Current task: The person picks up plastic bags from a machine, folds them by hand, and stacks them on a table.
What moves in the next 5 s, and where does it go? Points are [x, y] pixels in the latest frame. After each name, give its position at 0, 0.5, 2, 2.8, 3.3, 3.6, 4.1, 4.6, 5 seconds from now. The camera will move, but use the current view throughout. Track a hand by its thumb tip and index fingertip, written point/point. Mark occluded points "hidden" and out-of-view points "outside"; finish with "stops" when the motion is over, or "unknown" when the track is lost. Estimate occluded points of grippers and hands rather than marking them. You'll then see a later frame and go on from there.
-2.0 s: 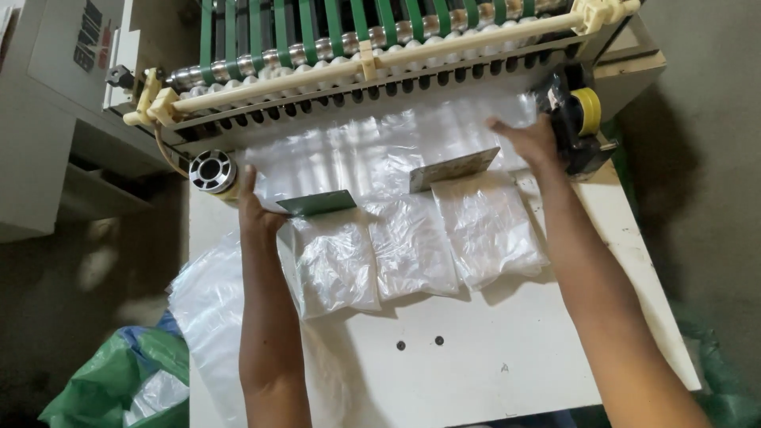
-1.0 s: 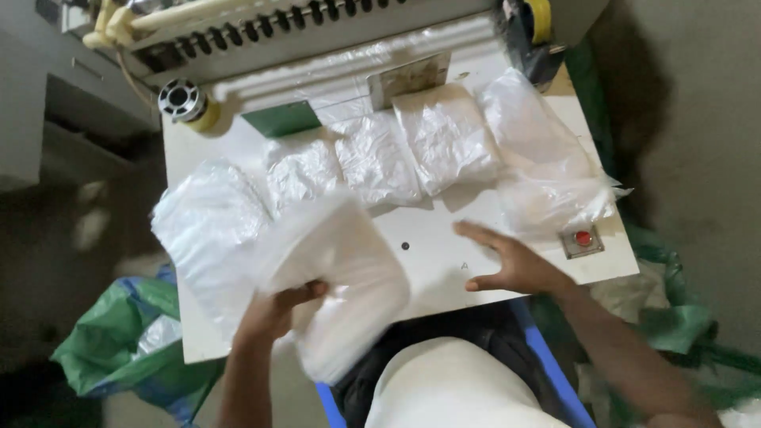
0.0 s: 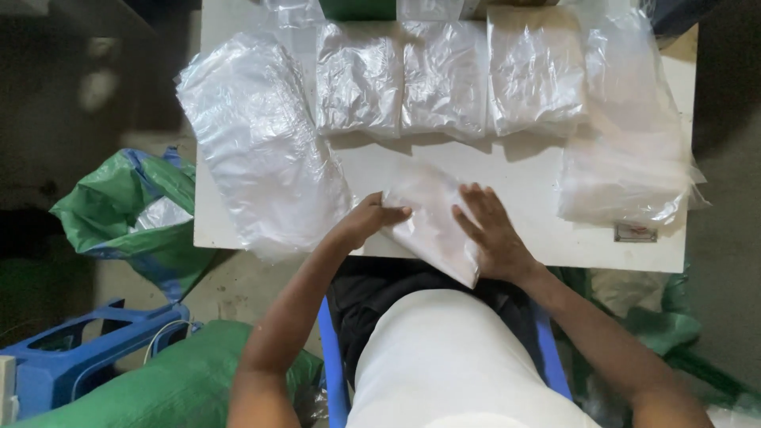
stack of clear plastic bags: [430, 220] [442, 217] [481, 225] [464, 217] [474, 187] [441, 185] [433, 214] [428, 193] [436, 199]
single clear plastic bag: hidden hidden [454, 177] [406, 197] [467, 168] [445, 182] [439, 215] [456, 196] [456, 200]
left hand: [415, 208]/[410, 204] [426, 205]/[421, 193] [422, 188]/[405, 182] [411, 194]/[414, 162] [464, 217]/[468, 212] [505, 277]/[506, 273] [434, 208]/[422, 167] [406, 202]/[403, 166] [400, 205]/[394, 177]
right hand: [456, 240]/[451, 209] [453, 236]/[442, 213] [490, 247]/[478, 221] [501, 241]/[480, 208] [487, 200]/[489, 191] [478, 180]/[451, 188] [477, 193]/[458, 184] [380, 212]/[387, 164] [518, 188]/[518, 163]

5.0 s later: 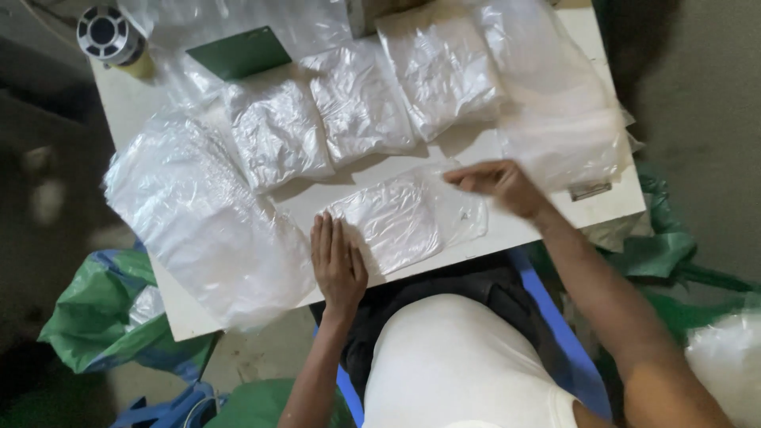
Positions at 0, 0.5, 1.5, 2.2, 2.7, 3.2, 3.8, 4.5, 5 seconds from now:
stack of clear plastic bags: [553, 101] [549, 109] [455, 336] [394, 257] [385, 240] [378, 236] [391, 239] [421, 253] [507, 210]
single clear plastic bag: hidden hidden hidden hidden hidden hidden hidden [272, 265] [390, 233]
left hand: [356, 242]/[339, 220] [362, 261]/[361, 251] [389, 310]/[397, 311] [296, 253]/[348, 223] [371, 254]/[330, 228] [385, 233]/[367, 202] [377, 235]/[327, 217] [256, 259]/[260, 267] [345, 229]/[367, 225]
right hand: [460, 189]/[452, 165] [552, 71]/[553, 62] [446, 323]/[405, 322] [441, 218]/[427, 214] [413, 246]/[419, 213] [359, 258]/[352, 207] [394, 239]/[401, 225] [455, 274]/[428, 234] [521, 268]/[501, 222]

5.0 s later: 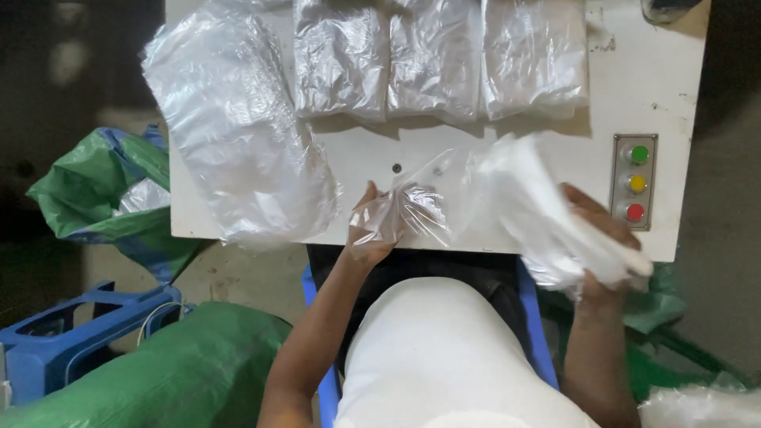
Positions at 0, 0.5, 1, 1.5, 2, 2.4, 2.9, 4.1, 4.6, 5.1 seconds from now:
stack of clear plastic bags: [553, 214] [494, 227] [452, 227] [469, 192] [430, 152] [437, 191] [439, 194] [441, 234] [439, 242] [393, 182]
single clear plastic bag: [422, 200] [409, 200] [405, 215] [445, 169] [430, 151] [454, 193] [462, 197] [441, 232] [440, 239] [393, 182]
left hand: [379, 180]/[403, 184] [359, 216]/[360, 214] [394, 220]/[383, 212] [426, 220]/[428, 216] [495, 252]/[496, 245] [490, 255]/[495, 211] [431, 198]/[437, 162] [441, 208]/[434, 194] [441, 220]/[431, 214] [391, 208]/[384, 197]
right hand: [547, 274]/[538, 225] [496, 250]/[500, 209] [454, 249]/[448, 208] [456, 219]/[461, 190] [477, 188]/[475, 185] [519, 158]/[510, 153] [388, 210]/[406, 155] [445, 207]/[457, 196] [477, 207]/[489, 209] outside

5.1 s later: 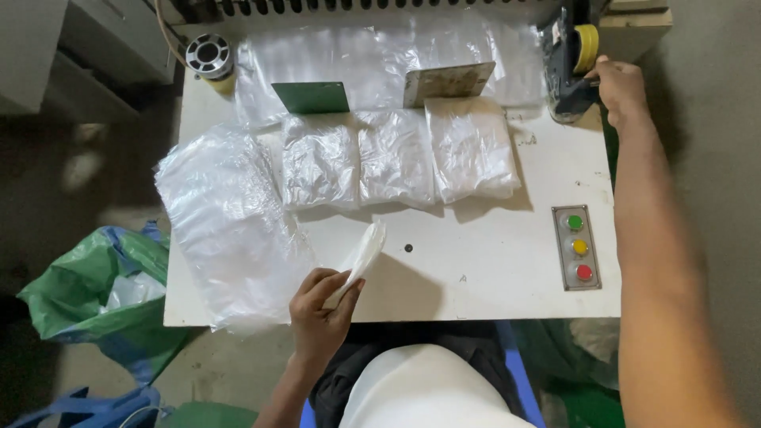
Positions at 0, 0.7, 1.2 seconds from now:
stack of clear plastic bags: [359, 262] [393, 256] [422, 278]
single clear plastic bag: [359, 262] [393, 256] [422, 278]
left hand: [359, 284]/[353, 275] [428, 273]/[429, 270] [429, 320]/[419, 298]
right hand: [606, 59]/[593, 76] [459, 244]/[460, 248] [437, 285]/[424, 278]

